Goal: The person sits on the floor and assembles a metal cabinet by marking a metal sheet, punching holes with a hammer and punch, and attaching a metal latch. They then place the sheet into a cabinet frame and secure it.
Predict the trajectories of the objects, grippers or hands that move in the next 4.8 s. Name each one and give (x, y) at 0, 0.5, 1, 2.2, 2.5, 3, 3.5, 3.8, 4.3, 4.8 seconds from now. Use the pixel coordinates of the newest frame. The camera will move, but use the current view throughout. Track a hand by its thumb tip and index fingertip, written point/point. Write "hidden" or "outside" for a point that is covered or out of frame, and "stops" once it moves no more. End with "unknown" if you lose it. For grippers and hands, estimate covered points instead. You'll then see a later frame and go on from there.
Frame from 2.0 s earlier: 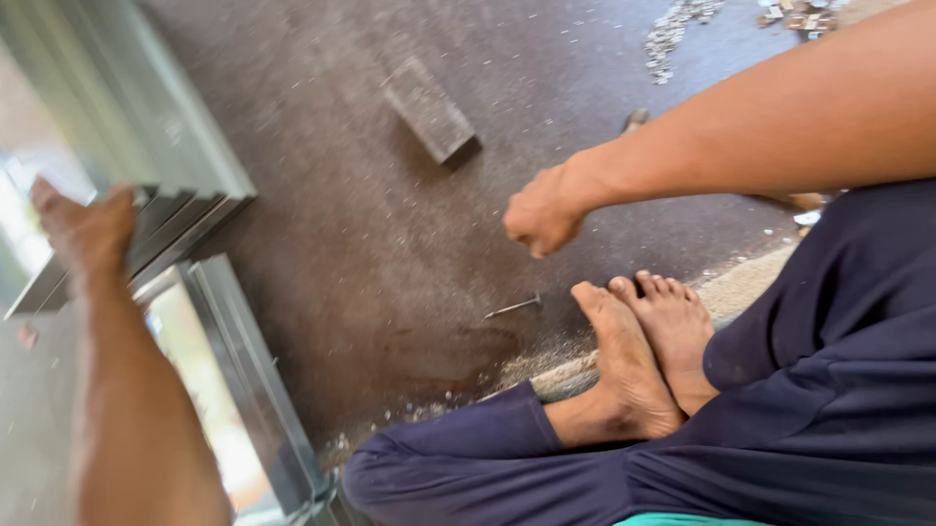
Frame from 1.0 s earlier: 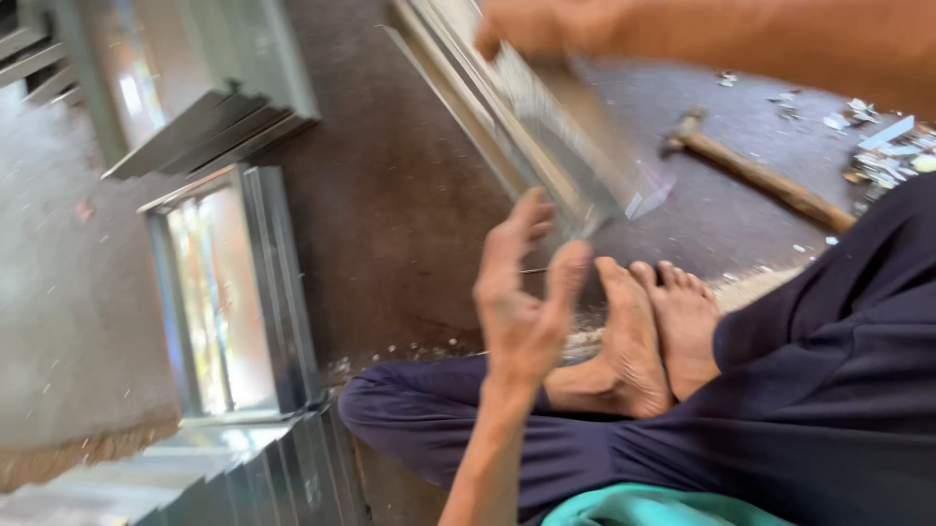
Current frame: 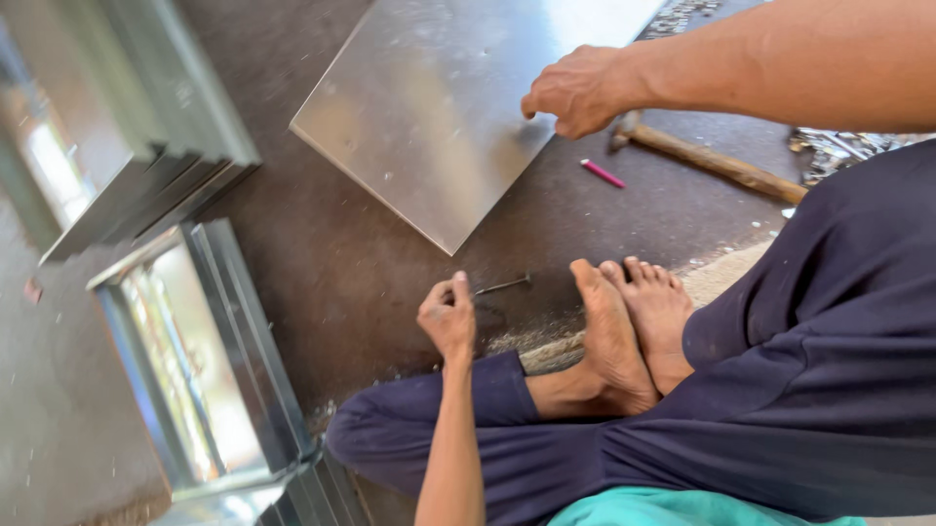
shiny metal sheet panel: (461, 80) (480, 32) (479, 26) (476, 32) (475, 32) (470, 40) (465, 34) (469, 29) stops
left hand: (454, 275)/(456, 283) (408, 252)/(409, 272) (408, 249)/(411, 274) (412, 248)/(415, 269) stops
right hand: (560, 124)/(533, 119) (584, 117)/(599, 113) (583, 95)/(614, 97) (584, 111)/(622, 113) (586, 117)/(624, 114) (574, 119)/(616, 119) (575, 121)/(615, 118) (578, 118)/(614, 118) stops

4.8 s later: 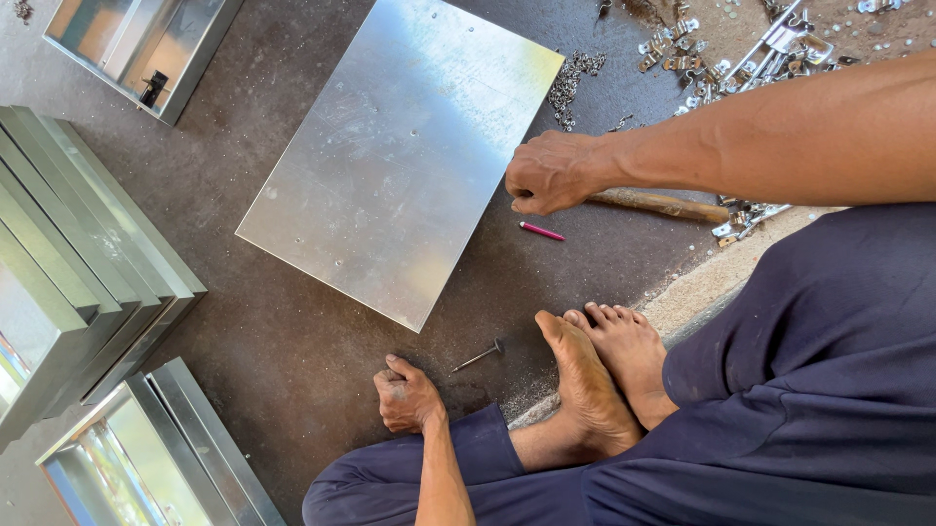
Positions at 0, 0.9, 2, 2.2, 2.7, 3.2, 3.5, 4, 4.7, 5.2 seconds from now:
shiny metal sheet panel: (399, 153) (384, 195) (290, 127) (232, 130) (319, 150) (373, 189) (374, 185) (362, 173) (386, 178) (360, 185)
rectangular iron block: hidden hidden (324, 155) (293, 133) (346, 212) hidden hidden hidden hidden hidden
wooden-handled hammer: (641, 202) (641, 202) (641, 202) (641, 202) (641, 202) (641, 202) (641, 202) (601, 199) (597, 210) (667, 239)
nail-like metal punch: (478, 355) (476, 364) (583, 259) stops
left hand: (392, 355)/(402, 377) (474, 375)/(467, 368) (242, 166)/(285, 169) (171, 127)/(210, 132) (231, 227)/(265, 215) (344, 324)/(353, 316) (338, 311)/(356, 306) (507, 184)/(493, 125) (526, 178)/(529, 123) (559, 246)/(558, 230)
right hand: (520, 205)/(551, 198) (506, 314)/(515, 294) (416, 229)/(420, 167) (342, 199)/(355, 133) (423, 248)/(403, 183) (474, 188)/(489, 190) (494, 199)/(513, 206) (617, 198)/(627, 185) (614, 213)/(598, 227) (699, 254)/(693, 236)

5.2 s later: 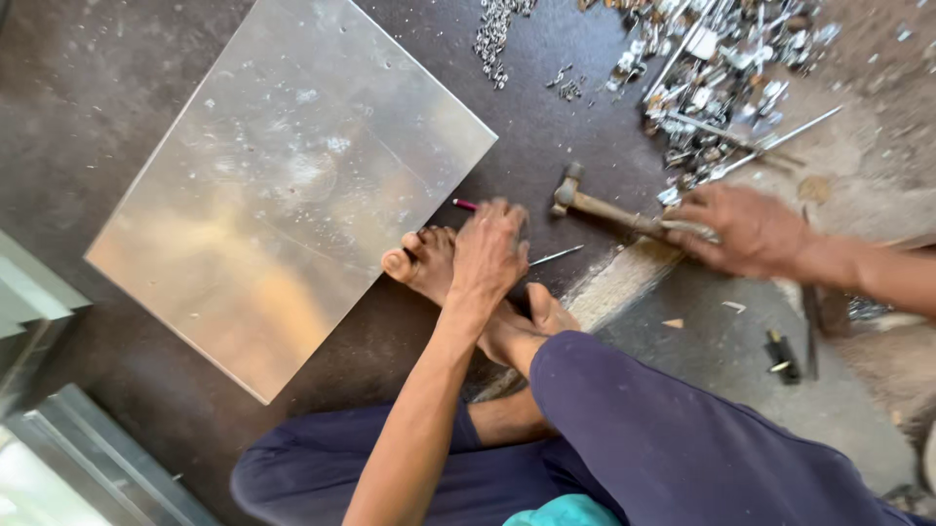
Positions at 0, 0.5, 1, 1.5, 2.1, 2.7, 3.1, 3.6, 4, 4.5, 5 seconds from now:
wooden-handled hammer: (632, 221) (613, 230) (613, 230) (634, 215) (619, 202) (652, 238) stops
small metal latch bracket: hidden hidden hidden hidden hidden hidden hidden hidden hidden (459, 283) (311, 301)
small metal latch bracket: hidden hidden hidden (534, 161) (530, 154) hidden hidden hidden hidden hidden (322, 286)
left hand: (523, 240)/(520, 223) (545, 242)/(543, 234) (551, 217)/(548, 195) (532, 176)/(523, 164) (539, 168)/(521, 157) (552, 181)/(555, 183) (568, 187)/(575, 182) (555, 179)/(562, 170) (550, 185)/(556, 186) (439, 257)/(457, 235) (315, 283)/(290, 260)
right hand: (666, 240)/(658, 218) (655, 88)/(647, 85) (577, 210)/(573, 197) (669, 247)/(680, 245) (644, 229)/(665, 244) (674, 180)/(667, 160) (649, 177)/(660, 165) (639, 177)/(653, 162) (663, 129)/(686, 137) (428, 261)/(435, 245) (398, 249)/(421, 236)

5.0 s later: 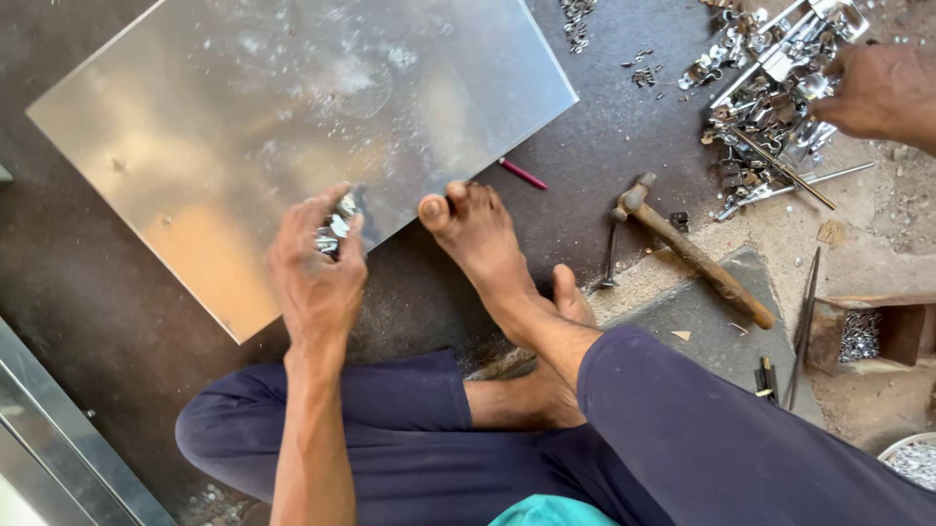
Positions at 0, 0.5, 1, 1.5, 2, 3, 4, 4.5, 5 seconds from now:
shiny metal sheet panel: (304, 105) (304, 105) (304, 105) (312, 124) (309, 114) (308, 104) stops
metal latch rod with hasp: hidden hidden (784, 58) (644, 163) (629, 167) (630, 164) stops
small metal latch bracket: (328, 238) (316, 180) stops
small metal latch bracket: (345, 206) (337, 141) stops
small metal latch bracket: (339, 225) (359, 178) stops
left hand: (357, 217)/(340, 180) (369, 257)/(355, 237) (353, 295)/(359, 292) (301, 292)/(322, 288) stops

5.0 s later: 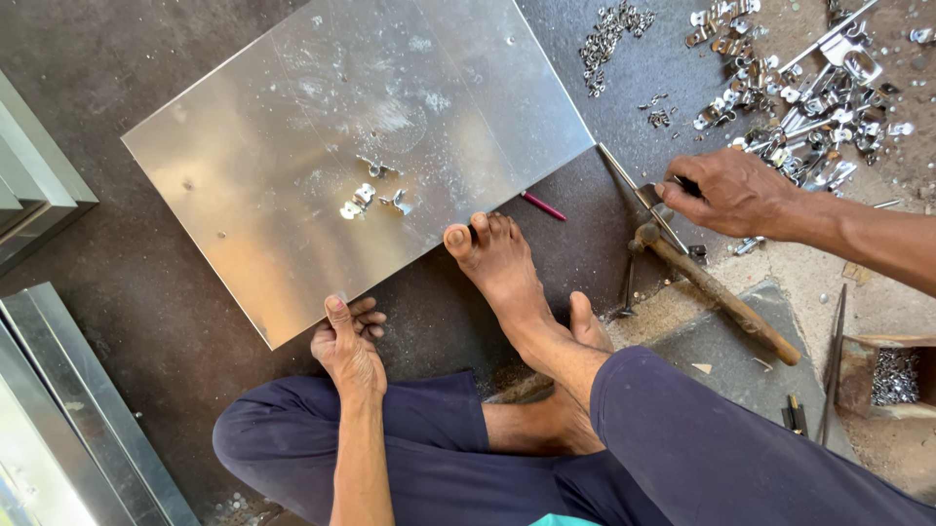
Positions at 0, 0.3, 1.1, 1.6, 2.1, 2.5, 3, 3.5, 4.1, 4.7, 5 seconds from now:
metal latch rod with hasp: (648, 196) (647, 200) (646, 202) (648, 201) (647, 203) (648, 203) (645, 204) (646, 204) (646, 202) (652, 191) (674, 100)
right hand: (456, 240)/(477, 236) (455, 241)/(480, 239) (448, 237)/(482, 245) (450, 240)/(484, 250) (450, 239)/(484, 251) (453, 240)/(484, 250) (455, 242)/(483, 250) (452, 240)/(482, 246) (463, 245)/(458, 236) (617, 173)/(641, 162) (700, 112)/(728, 116)

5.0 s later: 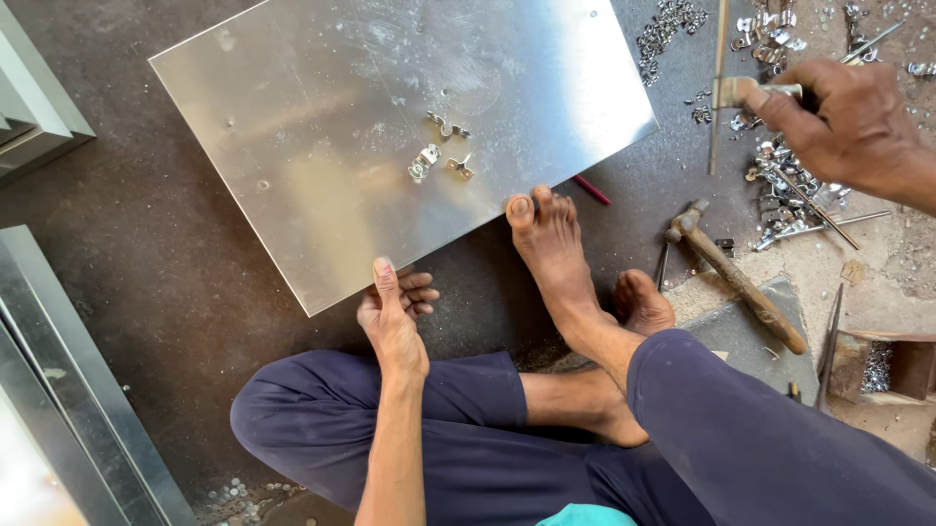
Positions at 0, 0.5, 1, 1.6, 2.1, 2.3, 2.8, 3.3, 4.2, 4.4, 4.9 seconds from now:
metal latch rod with hasp: (727, 92) (626, 130) (614, 131) (612, 150) (614, 150) (617, 149) (619, 55) (545, 70) (523, 220) (514, 188) (479, 137)
small metal latch bracket: (423, 162) (423, 162) (423, 162) (423, 162) (423, 162) (423, 162) (423, 162) (443, 175) (525, 244) (503, 217) (441, 155)
small metal latch bracket: (446, 127) (446, 127) (446, 127) (446, 127) (446, 127) (446, 127) (446, 127) (446, 127) (485, 136) (495, 145) (488, 93)
left hand: (381, 267)/(408, 274) (387, 274)/(417, 277) (390, 278)/(420, 279) (368, 273)/(401, 277) (370, 271)/(403, 275) (380, 293)/(434, 271) (417, 232)/(409, 201) (442, 181)/(444, 171) (476, 135)/(478, 124) (459, 155)/(433, 116) (497, 202)/(481, 178)
right hand: (756, 105)/(775, 112) (650, 130)/(668, 130) (646, 134)/(668, 118) (639, 144)/(658, 131) (636, 138)/(654, 126) (635, 133)/(650, 116) (653, 39)/(646, 51) (569, 111)/(549, 127) (541, 201)/(548, 235) (547, 173)/(519, 186) (515, 162)/(483, 166)

